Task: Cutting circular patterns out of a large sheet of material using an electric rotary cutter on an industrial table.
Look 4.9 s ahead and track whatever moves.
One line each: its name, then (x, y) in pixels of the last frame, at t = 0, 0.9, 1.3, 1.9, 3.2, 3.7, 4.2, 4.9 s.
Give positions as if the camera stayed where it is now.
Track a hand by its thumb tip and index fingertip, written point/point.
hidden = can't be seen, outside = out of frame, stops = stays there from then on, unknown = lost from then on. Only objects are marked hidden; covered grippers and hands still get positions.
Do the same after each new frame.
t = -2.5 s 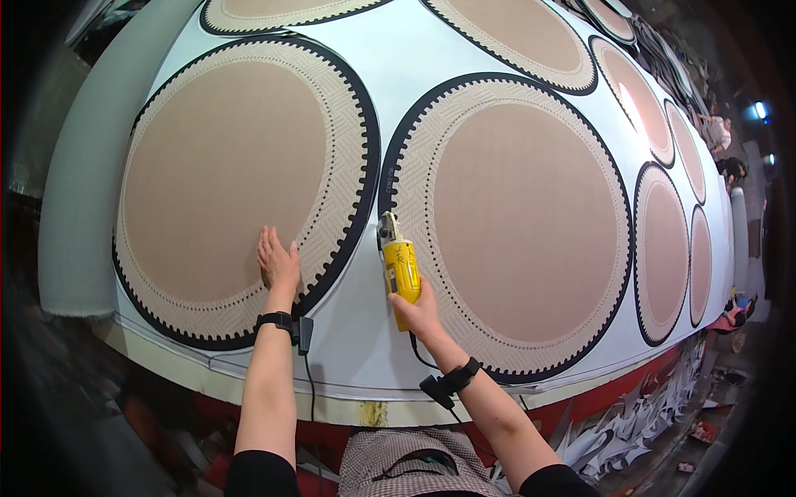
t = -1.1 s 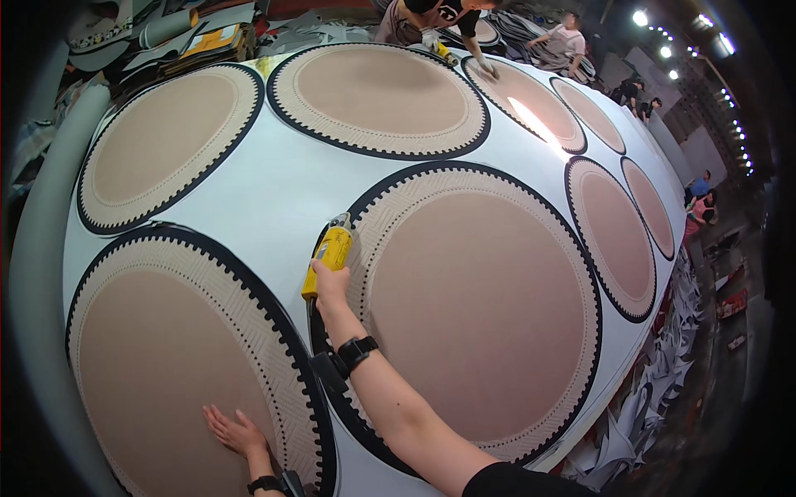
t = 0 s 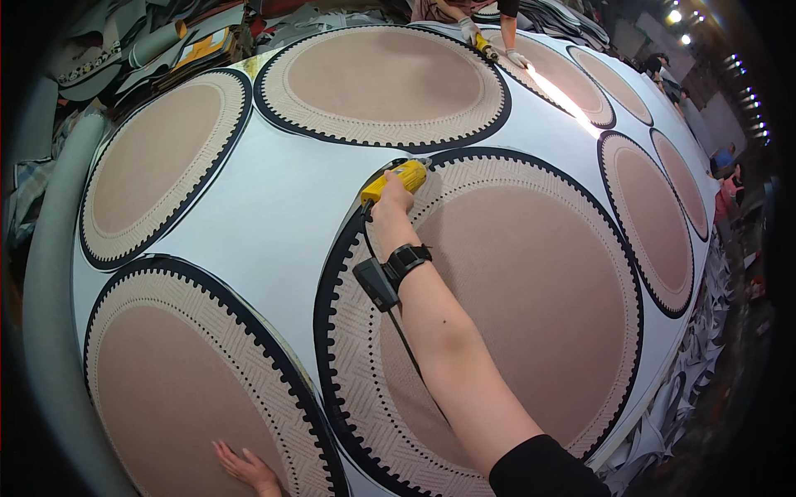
yellow electric rotary cutter: (396, 181) (576, 309) (628, 453) (698, 439) (691, 427) (707, 358) (690, 335) (686, 327)
left hand: (244, 450)/(220, 443) (252, 444)/(223, 435) outside/(367, 496) outside unknown
right hand: (388, 173)/(395, 185) (573, 337)/(570, 316) (624, 470)/(624, 454) (693, 455)/(693, 442) (692, 427)/(688, 426) (708, 366)/(705, 361) (692, 345)/(691, 339) (688, 337)/(687, 333)

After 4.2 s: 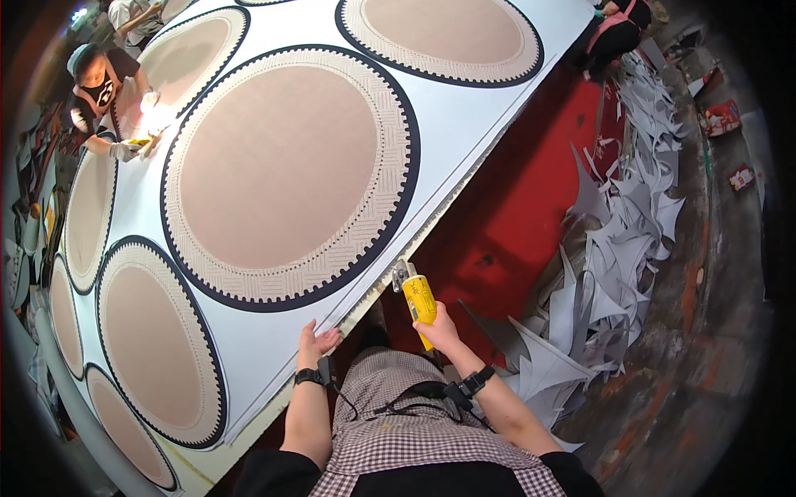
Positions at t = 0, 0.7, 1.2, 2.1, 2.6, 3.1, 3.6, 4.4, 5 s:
yellow electric rotary cutter: (418, 299) (405, 286) (409, 263) (432, 162) (427, 121) (413, 90) (390, 68) (327, 40) (280, 41)
left hand: (314, 317)/(329, 330) (310, 327)/(319, 330) (307, 327)/(314, 331) (320, 327)/(323, 325) (317, 254)/(314, 261) (337, 177)/(313, 194) (317, 157)/(305, 184) (313, 147)/(288, 167) (317, 146)/(293, 168)
right hand: (416, 323)/(433, 303) (399, 310)/(416, 294) (396, 274)/(411, 270) (427, 176)/(442, 170) (425, 134)/(439, 124) (419, 103)/(426, 90) (398, 77)/(402, 65) (337, 43)/(337, 35) (295, 41)/(288, 34)

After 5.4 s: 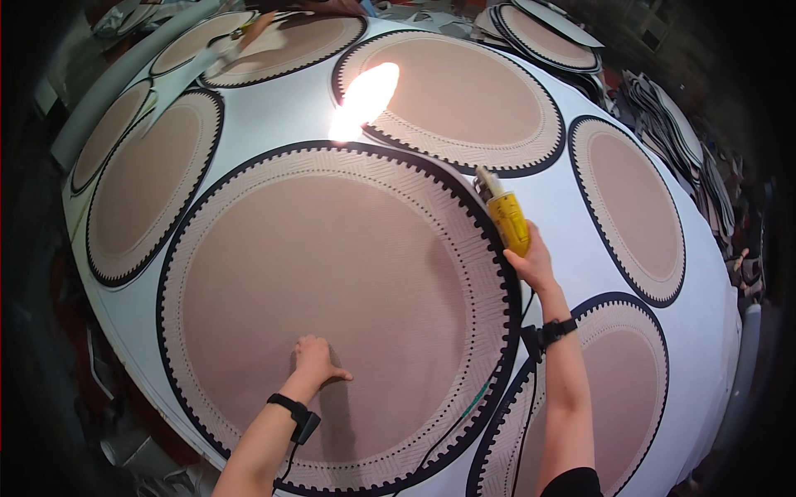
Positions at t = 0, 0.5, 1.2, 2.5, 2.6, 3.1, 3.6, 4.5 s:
yellow electric rotary cutter: (506, 217) (532, 374) outside (251, 471) (245, 461) (202, 417) (177, 374) (169, 306)
left hand: (350, 376)/(320, 350) (361, 369)/(335, 344) (224, 446)/(222, 445) (204, 451)/(206, 457) (209, 463)/(210, 467) (169, 466)/(173, 467) (126, 357)/(127, 359) (136, 301)/(134, 278)
right hand: (511, 252)/(527, 222) (526, 409)/(531, 375) outside outside/(265, 471) (258, 488)/(260, 462) (207, 443)/(218, 420) (175, 397)/(192, 381) (156, 318)/(179, 318)

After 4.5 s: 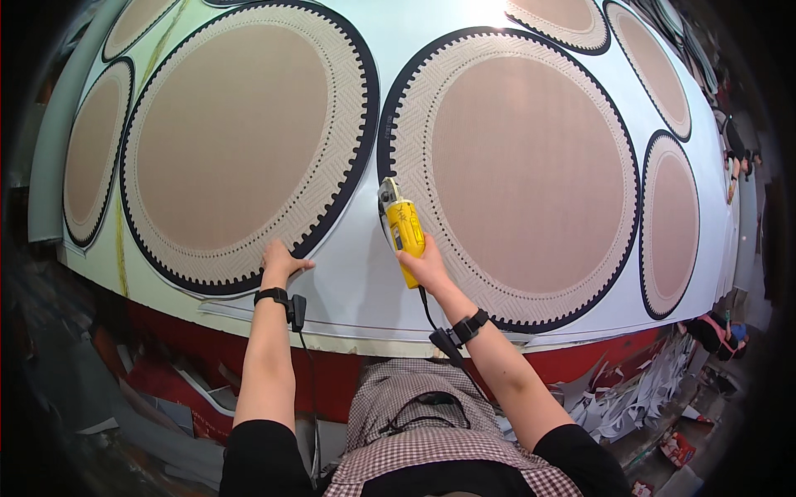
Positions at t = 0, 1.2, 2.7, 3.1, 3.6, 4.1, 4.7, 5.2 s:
yellow electric rotary cutter: (403, 230) (407, 107) (494, 40) (506, 37) (546, 40) (648, 148) (612, 415) (616, 424)
left hand: (310, 267)/(281, 246) (311, 275)/(287, 256) (301, 296)/(278, 281) (300, 296)/(278, 280) (298, 296)/(276, 279) (291, 259)/(285, 261) (408, 257)/(404, 253) (562, 323)/(567, 313)
right hand: (398, 253)/(415, 236) (395, 113)/(410, 117) (493, 31)/(498, 42) (504, 28)/(508, 39) (541, 30)/(544, 41) (644, 160)/(635, 151) (602, 423)/(605, 414) (611, 428)/(611, 423)

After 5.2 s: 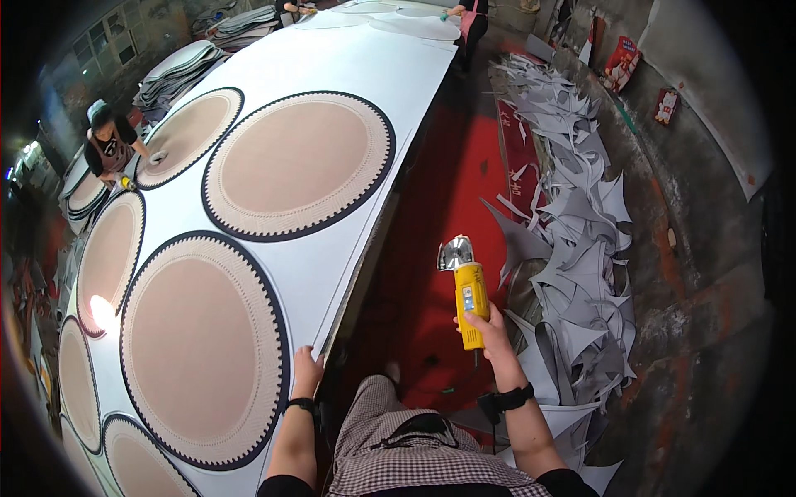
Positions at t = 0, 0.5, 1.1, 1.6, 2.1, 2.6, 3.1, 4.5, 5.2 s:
yellow electric rotary cutter: (469, 296) (432, 228) (407, 208) (406, 195) (409, 169) (412, 143) (403, 128) (317, 88) (285, 91)
left hand: (319, 357)/(309, 350) (355, 292)/(338, 268) (332, 287)/(333, 275) (336, 295)/(334, 278) (328, 241)/(321, 245) (347, 205)/(337, 215) (354, 203)/(336, 214) (336, 150)/(320, 165) (338, 147)/(324, 163)
right hand: (465, 315)/(469, 303) (432, 239)/(438, 232) (407, 223)/(419, 211) (399, 200)/(410, 200) (402, 176)/(414, 173) (409, 148)/(418, 146) (405, 134)/(411, 130) (325, 87)/(321, 85) (295, 90)/(288, 89)

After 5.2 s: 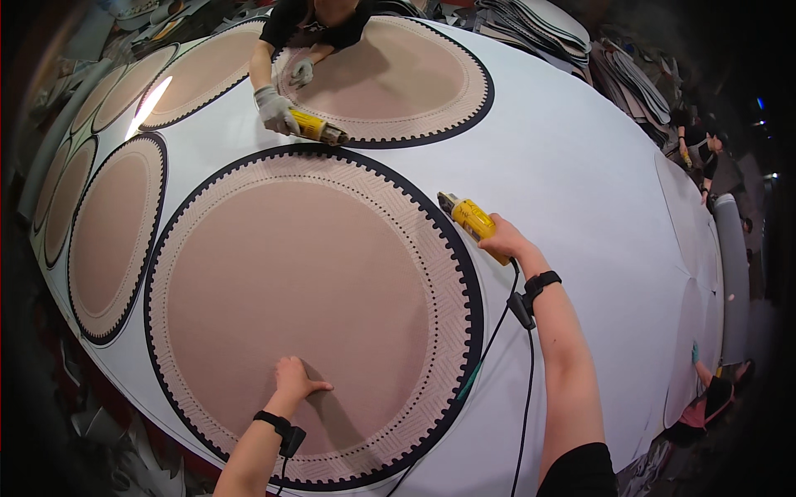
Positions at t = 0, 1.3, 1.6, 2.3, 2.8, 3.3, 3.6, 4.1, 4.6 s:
yellow electric rotary cutter: (475, 222) (404, 165) (398, 153) (337, 438) (313, 488) (297, 487) (292, 487) (264, 471) (208, 431)
left hand: (328, 388)/(295, 367) (331, 395)/(296, 379) (336, 393)/(305, 375) (323, 475)/(319, 472) (225, 442)/(225, 438) (226, 441)/(228, 445) (226, 439)/(229, 444) (215, 443)/(218, 447) (196, 466)/(198, 468)
right hand: (480, 246)/(488, 223) (422, 188)/(424, 161) (401, 181)/(407, 149) (353, 470)/(347, 435) outside/(324, 480) outside/(309, 480) outside/(304, 480) (284, 491)/(278, 465) (217, 453)/(221, 430)

